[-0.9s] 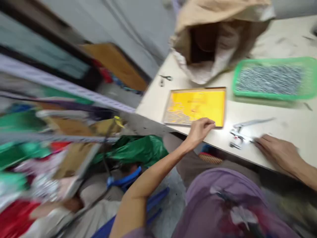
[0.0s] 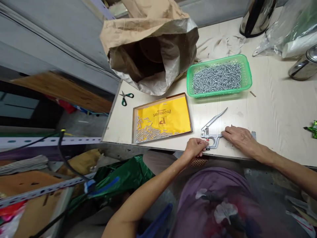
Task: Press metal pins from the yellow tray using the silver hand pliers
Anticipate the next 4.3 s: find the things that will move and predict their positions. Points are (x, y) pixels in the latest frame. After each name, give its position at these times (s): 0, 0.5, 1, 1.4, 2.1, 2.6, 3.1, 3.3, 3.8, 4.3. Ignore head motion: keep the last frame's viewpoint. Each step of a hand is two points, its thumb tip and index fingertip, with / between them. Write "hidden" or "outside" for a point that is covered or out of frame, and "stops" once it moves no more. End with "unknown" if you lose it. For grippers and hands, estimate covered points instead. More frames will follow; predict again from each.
silver hand pliers: (214, 133) (214, 134) (215, 134) (222, 130) (220, 128) (213, 129) (209, 131) (208, 131) (208, 130) (212, 138)
left hand: (208, 143)/(207, 147) (208, 143)/(208, 147) (208, 142)/(205, 149) (223, 137)/(222, 122) (224, 134)/(222, 127) (188, 145)/(190, 144) (166, 128)/(167, 131) (166, 127)/(167, 131) (200, 154)/(204, 153) (198, 153)/(202, 151)
right hand: (228, 135)/(226, 139) (223, 138)/(215, 115) (223, 134)/(223, 125) (226, 135)/(223, 124) (226, 133)/(223, 123) (207, 141)/(208, 146) (206, 140)/(206, 145) (206, 138)/(204, 143) (201, 137)/(204, 143) (188, 116)/(187, 116)

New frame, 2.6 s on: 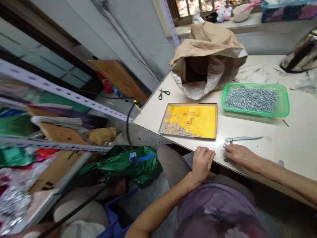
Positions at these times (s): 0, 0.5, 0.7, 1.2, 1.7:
silver hand pliers: (237, 143) (233, 144) (231, 144) (233, 143) (235, 151)
left hand: (210, 150)/(211, 150) (190, 129)/(189, 132) (190, 128)/(190, 132) (218, 163)/(221, 163) (218, 161)/(221, 161)
right hand: (228, 153)/(227, 158) (227, 152)/(225, 157) (228, 150)/(223, 155) (223, 147)/(224, 154) (225, 124)/(222, 124)

